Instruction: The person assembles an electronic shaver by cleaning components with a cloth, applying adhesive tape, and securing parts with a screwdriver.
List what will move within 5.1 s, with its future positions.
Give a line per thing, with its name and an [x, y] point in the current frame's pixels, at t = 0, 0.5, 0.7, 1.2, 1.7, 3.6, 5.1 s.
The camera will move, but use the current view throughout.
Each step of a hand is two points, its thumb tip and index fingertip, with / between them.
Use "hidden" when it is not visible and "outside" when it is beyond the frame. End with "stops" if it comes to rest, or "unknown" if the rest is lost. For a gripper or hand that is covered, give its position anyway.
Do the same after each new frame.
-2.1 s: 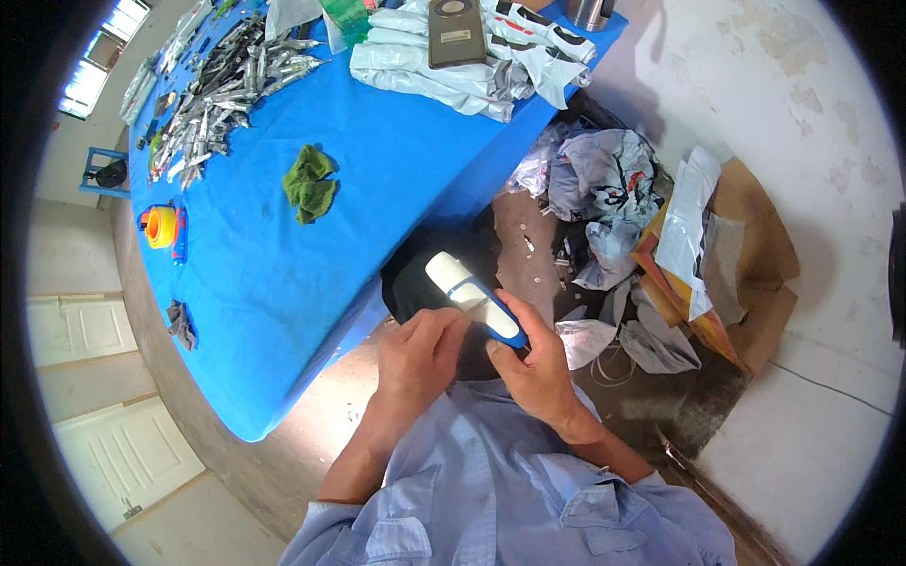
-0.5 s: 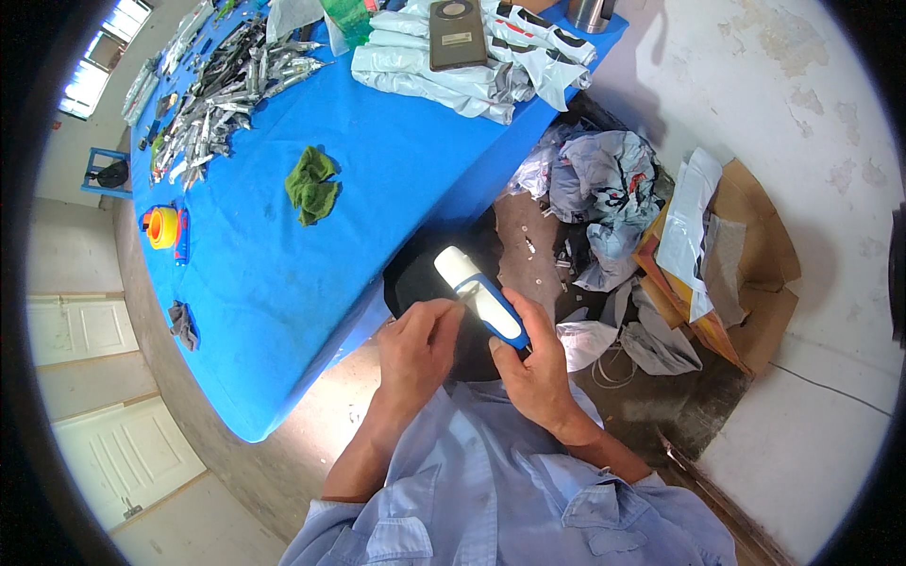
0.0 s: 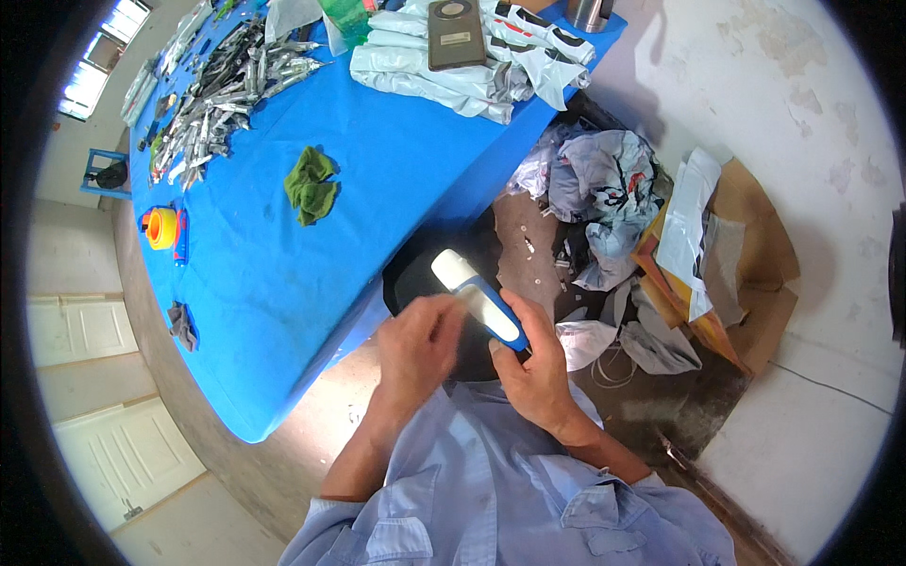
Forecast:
white and blue electric shaver: [480, 300] [479, 302] [489, 306] [500, 304] [502, 288] [486, 287] [491, 290]
scraper blade with tan handle: [462, 297] [485, 319] [457, 289] [439, 267] [463, 294] [478, 309] [462, 293]
left hand: [456, 314]/[459, 306] [482, 324]/[476, 320] [452, 296]/[447, 292] [440, 281]/[435, 278] [466, 307]/[462, 303] [473, 322]/[467, 316] [462, 312]/[460, 303]
right hand: [501, 342]/[507, 293] [503, 343]/[507, 294] [508, 348]/[513, 299] [509, 349]/[520, 301] [518, 331]/[517, 294] [502, 330]/[497, 297] [504, 337]/[511, 293]

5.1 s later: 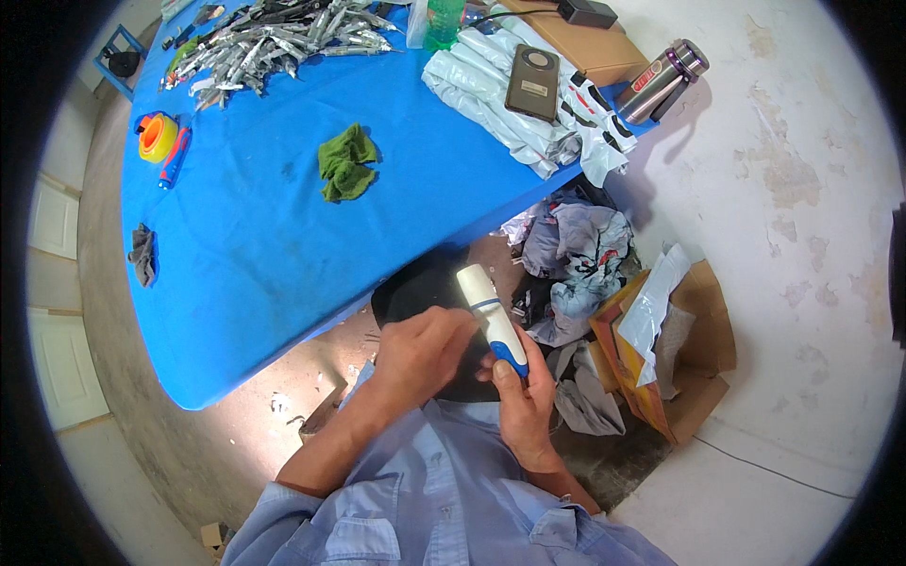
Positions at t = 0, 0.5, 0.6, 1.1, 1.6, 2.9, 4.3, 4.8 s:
scraper blade with tan handle: [476, 316] [485, 329] [495, 339] [490, 338] [489, 340] [471, 313] [495, 341] [501, 353]
left hand: [469, 332]/[473, 324] [476, 335]/[475, 328] [485, 348]/[484, 341] [480, 346]/[480, 341] [477, 352]/[480, 342] [461, 325]/[460, 318] [484, 350]/[484, 345] [486, 357]/[489, 353]
right hand: [498, 364]/[508, 327] [507, 357]/[503, 328] [509, 354]/[500, 329] [505, 357]/[490, 337] [505, 358]/[495, 334] [515, 360]/[500, 336] [524, 353]/[503, 357] [524, 352]/[499, 357]

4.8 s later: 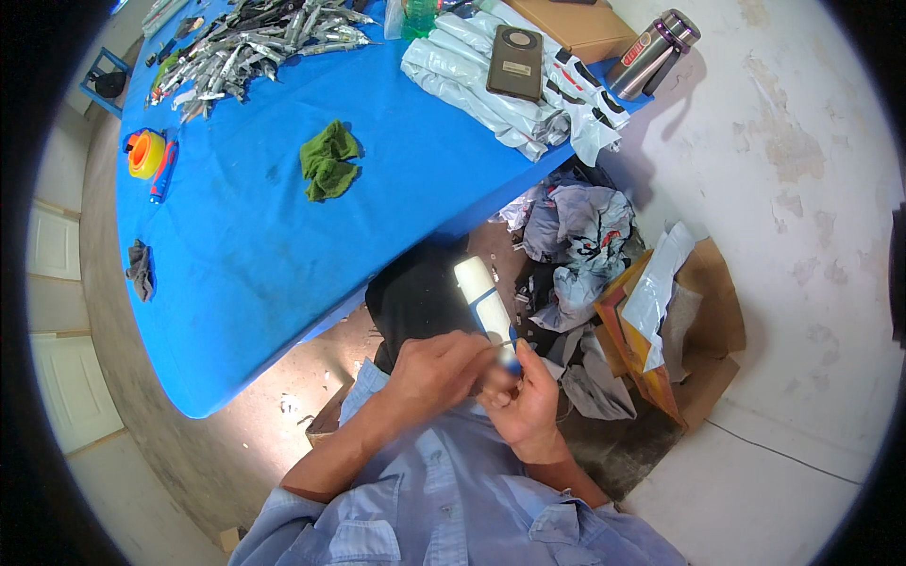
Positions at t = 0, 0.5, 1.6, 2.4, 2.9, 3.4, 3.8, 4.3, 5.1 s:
scraper blade with tan handle: [497, 345] [491, 342] [498, 353] [486, 337] [481, 327] [491, 348] [484, 327] [497, 347] [493, 350]
left hand: [481, 350]/[485, 347] [484, 352]/[484, 346] [483, 359]/[486, 354] [474, 346]/[476, 342] [471, 339]/[473, 332] [482, 353]/[481, 346] [475, 337]/[474, 330] [480, 348]/[480, 343] [481, 356]/[481, 352]
right hand: [523, 343]/[497, 349] [521, 341]/[482, 337] [519, 338]/[495, 345] [518, 343]/[493, 348] stops

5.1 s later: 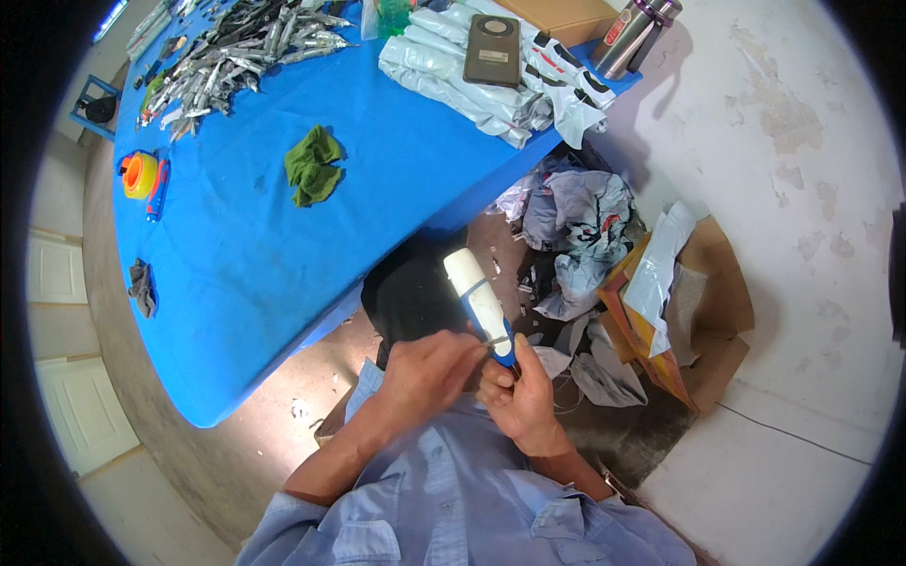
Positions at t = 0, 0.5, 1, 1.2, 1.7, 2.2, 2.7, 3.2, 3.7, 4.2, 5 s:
white and blue electric shaver: [481, 306] [483, 308] [480, 315] [480, 313] [483, 314] [486, 315] [487, 305] [487, 305] [499, 316] [553, 304] [528, 286]
scraper blade with tan handle: [487, 344] [472, 318] [458, 298] [475, 320] [466, 298] [468, 303] [484, 331] [486, 330] [465, 273] [422, 126] [419, 152]
green cleaning cloth: [313, 166] [313, 166] [313, 166] [313, 166] [313, 166] [313, 166] [313, 166] [313, 166] [313, 166] [313, 166] [284, 169]
left hand: [475, 350]/[475, 346] [457, 328]/[457, 323] [449, 312]/[446, 306] [464, 326]/[462, 321] [456, 308]/[454, 303] [459, 316]/[455, 310] [474, 339]/[472, 333] [474, 338]/[476, 332] [455, 285]/[453, 280] [422, 158]/[418, 135] [282, 181]/[278, 171]
right hand: [518, 332]/[490, 346] [521, 335]/[482, 335] [518, 339]/[488, 358] [518, 341]/[489, 358] [519, 341]/[487, 353] [523, 342]/[487, 350] [516, 346]/[486, 329] [516, 344]/[484, 329] [524, 358]/[506, 338] [560, 334]/[549, 335] [537, 317]/[529, 316]

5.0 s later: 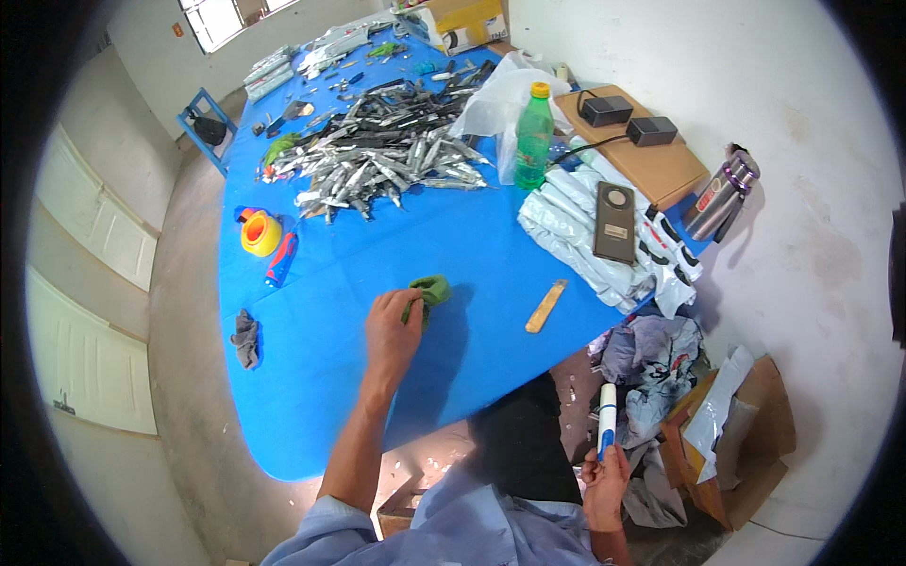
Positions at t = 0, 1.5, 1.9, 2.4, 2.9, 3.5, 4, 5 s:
white and blue electric shaver: [607, 420] [494, 306] [493, 305] stops
green cleaning cloth: [426, 297] [415, 282] stops
right hand: [612, 446]/[604, 445] [498, 347]/[508, 324] [497, 342]/[507, 322] [499, 342]/[508, 323] [498, 342]/[507, 324] [501, 338]/[504, 321] [498, 338]/[505, 320] [498, 337]/[499, 324]

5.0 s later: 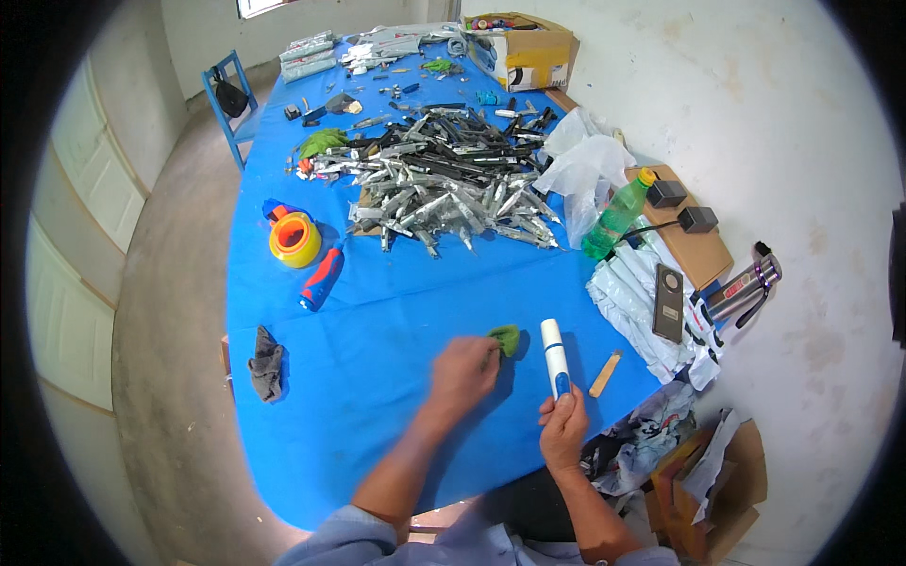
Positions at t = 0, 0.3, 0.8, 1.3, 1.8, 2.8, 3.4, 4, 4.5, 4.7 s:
white and blue electric shaver: [556, 359] [553, 361] [548, 363] [554, 358] [552, 361] [562, 359] [553, 363] [549, 363] [549, 463] [548, 469]
green cleaning cloth: [503, 341] [502, 342] [502, 344] [502, 343] [501, 341] [504, 343] [493, 343] [571, 416] [536, 424] [484, 426]
left hand: [494, 353]/[494, 344] [494, 353]/[496, 345] [490, 354]/[491, 347] [490, 356]/[491, 350] [491, 354]/[492, 348] [495, 356]/[495, 351] [483, 354]/[485, 348] [551, 432]/[553, 424] [531, 422]/[531, 417] [483, 418]/[477, 414]
right hand: [561, 398]/[557, 384] [565, 399]/[556, 387] [560, 398]/[551, 388] [565, 393]/[553, 388] [562, 397]/[553, 388] [573, 395]/[560, 388] [566, 401]/[551, 392] [572, 402]/[551, 392] [573, 484]/[548, 490] [576, 488]/[549, 498]

